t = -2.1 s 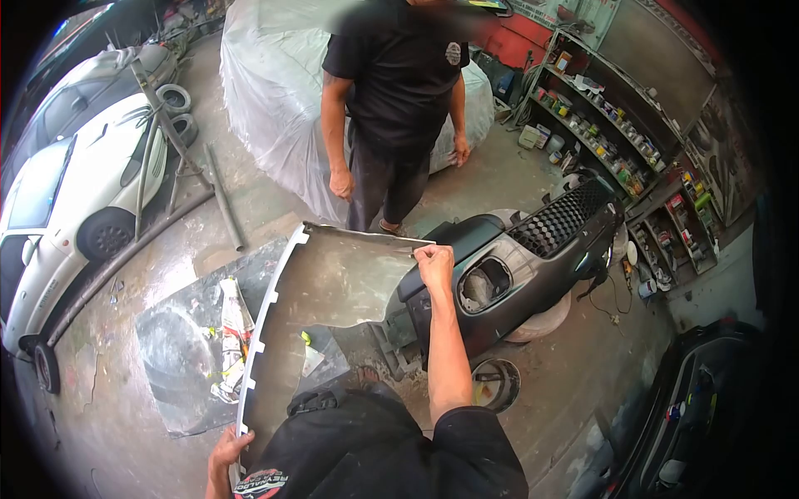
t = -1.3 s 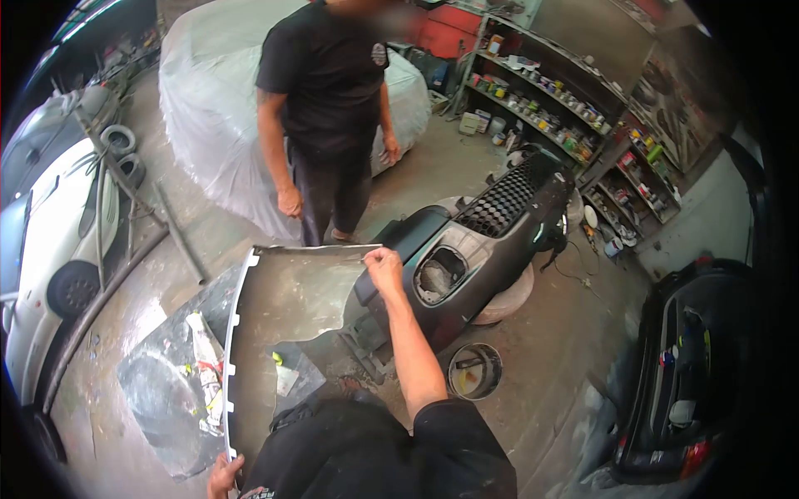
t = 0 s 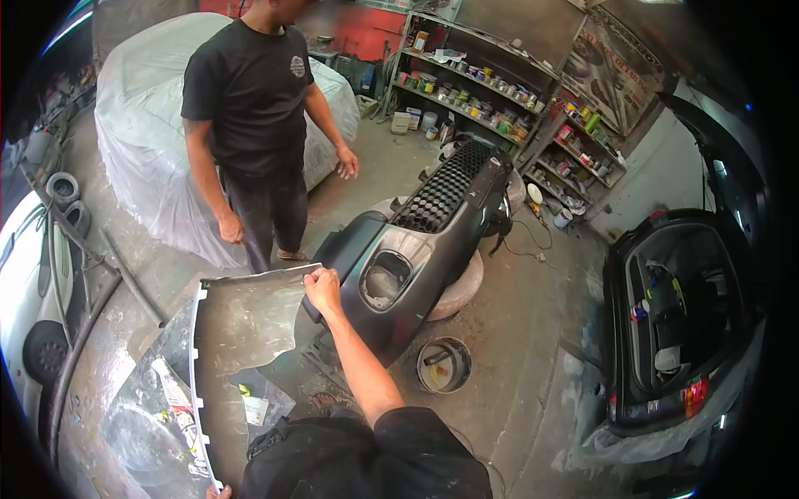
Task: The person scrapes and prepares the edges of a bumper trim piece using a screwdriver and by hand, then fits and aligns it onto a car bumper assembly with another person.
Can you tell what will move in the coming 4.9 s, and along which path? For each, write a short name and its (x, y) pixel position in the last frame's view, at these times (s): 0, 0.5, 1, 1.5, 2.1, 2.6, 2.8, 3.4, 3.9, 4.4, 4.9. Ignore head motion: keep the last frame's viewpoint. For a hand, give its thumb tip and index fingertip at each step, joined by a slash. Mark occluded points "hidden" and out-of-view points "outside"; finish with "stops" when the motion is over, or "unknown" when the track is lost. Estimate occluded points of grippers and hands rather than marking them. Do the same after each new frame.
left hand: outside/(226, 485) (233, 495)/(228, 486) (232, 494)/(231, 489) (233, 494)/(233, 491) (229, 494)/(232, 492) (225, 491)/(234, 495) (225, 492)/(234, 498) (227, 492)/(237, 496) (225, 492)/(233, 494) stops
right hand: (307, 276)/(312, 278) (309, 275)/(313, 278) (311, 277)/(314, 279) (312, 276)/(322, 277) (318, 279)/(318, 282) (315, 277)/(324, 281) (313, 281)/(317, 283) (309, 278)/(311, 281) (309, 277)/(314, 279) (314, 273)/(317, 274) (336, 310)/(333, 306)

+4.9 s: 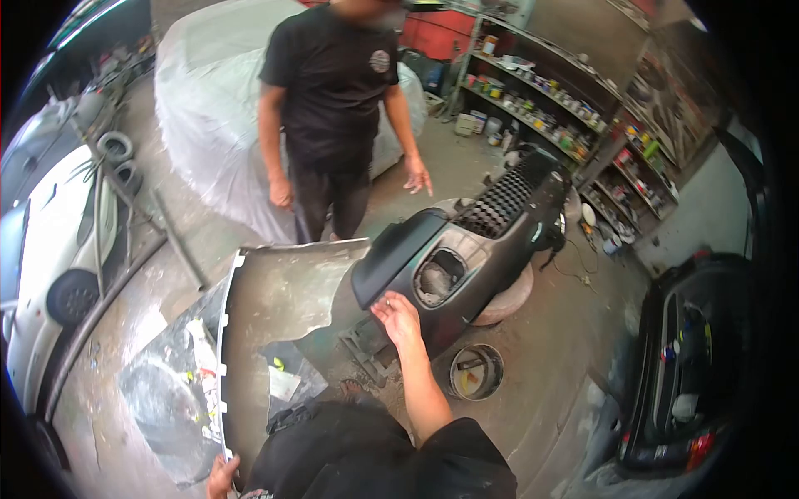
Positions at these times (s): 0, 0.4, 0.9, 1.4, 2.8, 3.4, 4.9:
silver bumper trim piece: (246, 357) (238, 376) (247, 345) (239, 339) (286, 372) (393, 282) (437, 131)
left hand: (234, 456)/(237, 458) (230, 441)/(231, 447) (240, 440)/(237, 437) (233, 438)/(230, 425) (219, 439)/(224, 448) (310, 360)/(308, 374) (465, 86)/(464, 104)
right hand: (390, 299)/(388, 295) (293, 375)/(299, 392) (219, 417)/(229, 417) (218, 397)/(209, 383) (272, 419)/(273, 425) (426, 341)/(398, 362) (387, 227)/(379, 238)

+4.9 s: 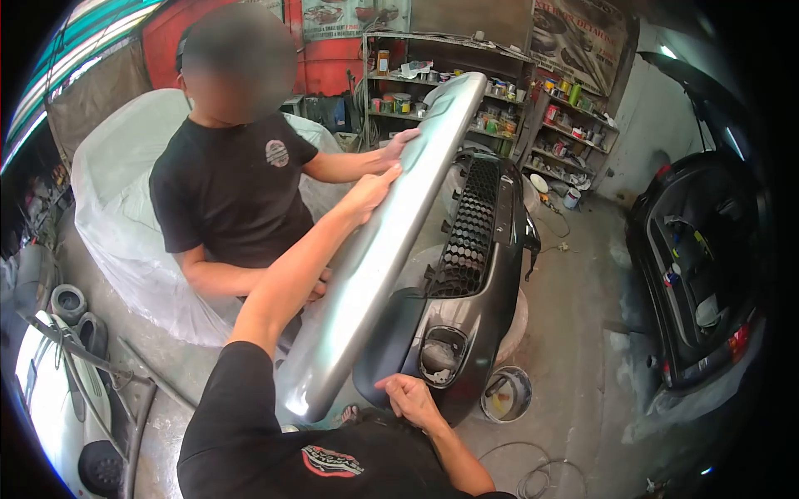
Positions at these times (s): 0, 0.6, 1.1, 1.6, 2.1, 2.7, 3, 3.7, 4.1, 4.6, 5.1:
silver bumper trim piece: (387, 235) (400, 213) (432, 189) (447, 180) (457, 172) (429, 200) (421, 193) (408, 189) (405, 200) (413, 192) (413, 197)
left hand: (400, 165)/(405, 185) (408, 138)/(414, 154) (433, 111)/(440, 125) (454, 113)/(452, 119) (467, 128)/(462, 128) (440, 140)/(442, 144) (432, 134)/(430, 148) (412, 153)/(420, 168) (413, 168)/(414, 185) (417, 168)/(423, 183) (416, 176)/(422, 190)
right hand: (385, 383)/(380, 389) (349, 364)/(357, 370) (379, 353)/(379, 356) (429, 305)/(414, 294) (416, 301)/(411, 292) (394, 323)/(373, 323) (375, 309)/(368, 316) (370, 274)/(374, 284) (365, 275)/(366, 289) (388, 255)/(387, 266) (384, 254)/(387, 262)

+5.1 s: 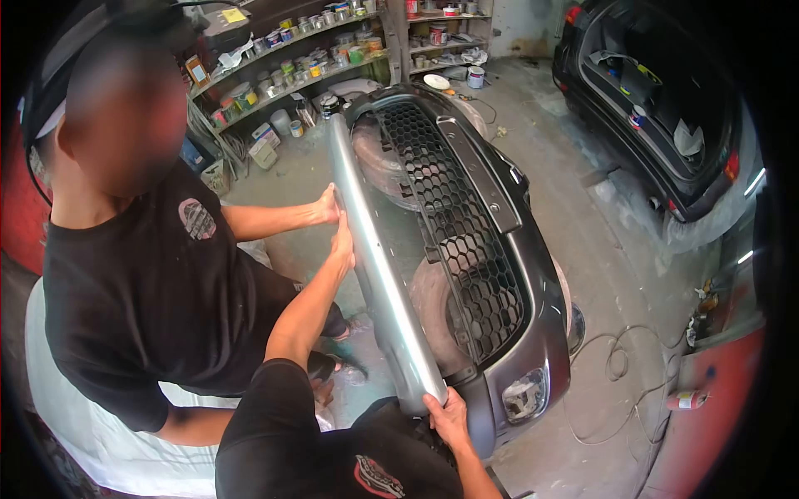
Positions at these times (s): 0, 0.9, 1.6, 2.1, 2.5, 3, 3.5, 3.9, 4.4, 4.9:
silver bumper trim piece: (376, 262) (387, 250) (397, 258) (415, 276) (420, 274) (419, 272) (422, 260) (423, 244) stops
left hand: (345, 212)/(365, 220) (362, 196)/(379, 210) (365, 185)/(382, 192) (385, 191)/(394, 197) (391, 191)/(399, 196) (392, 193)/(399, 201) (407, 200)/(405, 211) (402, 219)/(405, 229) (418, 270)/(413, 279) (417, 270)/(425, 271)
right hand: (424, 396)/(429, 394) (428, 395)/(432, 393) (447, 384)/(450, 380) (462, 382)/(469, 398) (468, 378)/(474, 393) (473, 371)/(482, 387) (474, 369)/(485, 386) (464, 368)/(486, 364) (460, 368)/(478, 366) (518, 411)/(519, 416)

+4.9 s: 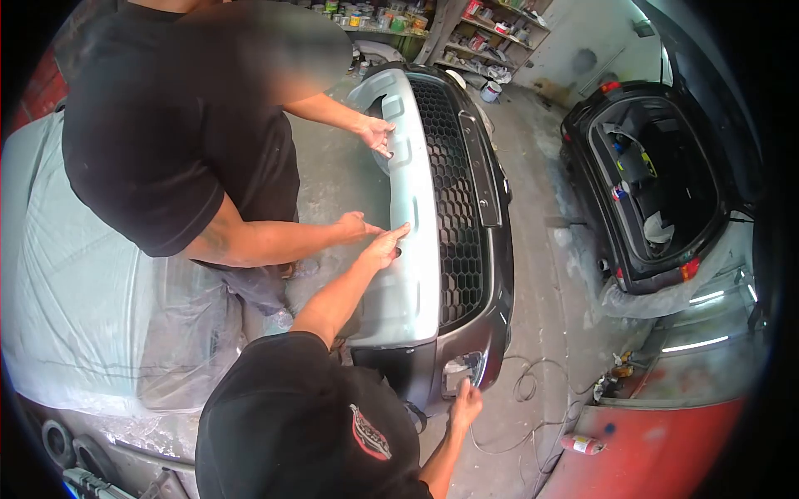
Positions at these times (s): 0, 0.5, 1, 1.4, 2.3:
left hand: (411, 224)/(412, 229) (407, 222)/(410, 225) (366, 244)/(368, 250) (293, 385)/(284, 381) (244, 376)/(258, 380)
right hand: (467, 378)/(463, 386) (440, 422)/(431, 429) (449, 385)/(442, 394) (382, 388)/(376, 391) (211, 383)/(218, 397)

